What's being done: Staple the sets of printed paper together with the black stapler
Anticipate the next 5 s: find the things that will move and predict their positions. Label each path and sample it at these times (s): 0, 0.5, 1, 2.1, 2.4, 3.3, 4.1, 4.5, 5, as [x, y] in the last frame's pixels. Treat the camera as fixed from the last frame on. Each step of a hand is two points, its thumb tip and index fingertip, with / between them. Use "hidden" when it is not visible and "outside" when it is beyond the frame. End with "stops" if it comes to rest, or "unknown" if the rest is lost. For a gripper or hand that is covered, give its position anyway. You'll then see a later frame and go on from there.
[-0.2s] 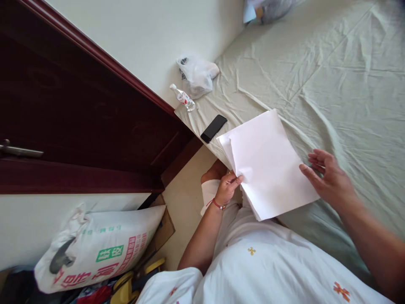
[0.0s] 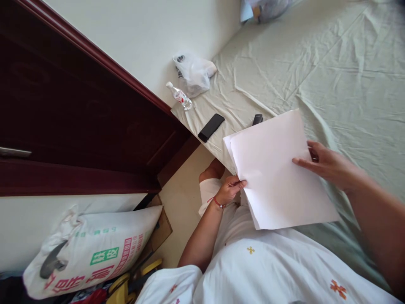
stack of printed white papers: [277, 172] [274, 167] [273, 171] [273, 172] [271, 176] [269, 167] [256, 150] [259, 142] [267, 152]
left hand: [245, 183]/[251, 179] [242, 172]/[247, 166] [240, 158]/[245, 156] [233, 155]/[239, 151] [229, 154]/[227, 134] [242, 151]/[243, 148] [226, 145]/[232, 144] [246, 155]/[245, 155] [249, 164]/[250, 161]
right hand: [290, 158]/[295, 146] [276, 149]/[280, 157] [276, 130]/[275, 109] [281, 164]/[283, 164] [281, 170]/[281, 175] [282, 163]/[278, 160] [286, 164]/[284, 158] [288, 157]/[288, 154] [290, 154]/[287, 148]

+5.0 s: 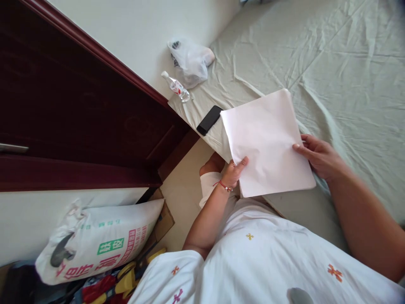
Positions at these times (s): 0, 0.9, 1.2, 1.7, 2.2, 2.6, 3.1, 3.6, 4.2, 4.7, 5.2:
stack of printed white papers: [267, 144] [276, 164] [280, 166] [275, 166] [275, 168] [280, 168] [282, 172] [282, 175] [281, 177] stops
left hand: [249, 157]/[250, 153] [236, 144]/[244, 146] [238, 144]/[245, 146] [239, 148]/[231, 126] [234, 142]/[230, 135] [241, 134]/[236, 127] [240, 142]/[244, 132] [272, 130]/[274, 123] [271, 132]/[273, 130] stops
right hand: [291, 146]/[288, 140] [288, 160]/[286, 164] [292, 153]/[291, 161] [291, 157]/[288, 163] [289, 159]/[286, 166] [288, 156]/[287, 164] [288, 151]/[287, 156] [287, 152]/[287, 162] [298, 141]/[293, 141] [298, 140]/[297, 140] [297, 137]/[300, 135]

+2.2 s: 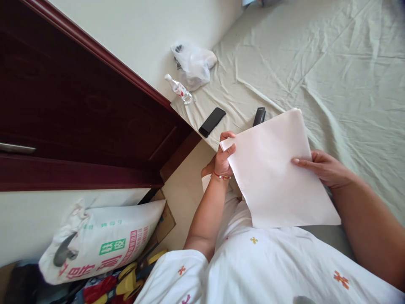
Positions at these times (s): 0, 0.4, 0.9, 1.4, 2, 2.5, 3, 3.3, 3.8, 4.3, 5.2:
stack of printed white papers: [277, 171] [282, 171] [285, 175] [285, 178] [283, 180] [281, 181] [283, 181] [281, 178] [283, 150] [282, 170] [285, 174]
left hand: [236, 145]/[232, 138] [243, 137]/[238, 130] [242, 144]/[246, 135] [275, 133]/[277, 125] [273, 135]/[275, 133] [274, 136]/[276, 133] [274, 136]/[276, 135] [270, 132]/[270, 131] [252, 152]/[239, 142] [251, 174]/[255, 176] [244, 143]/[246, 148]
right hand: [292, 162]/[289, 168] [290, 159]/[290, 167] [291, 153]/[289, 158] [290, 155]/[289, 164] [301, 143]/[295, 144] [300, 143]/[300, 143] [300, 140]/[303, 138] [286, 164]/[285, 169] [296, 148]/[298, 153] [296, 158]/[297, 162] [294, 165]/[296, 168]

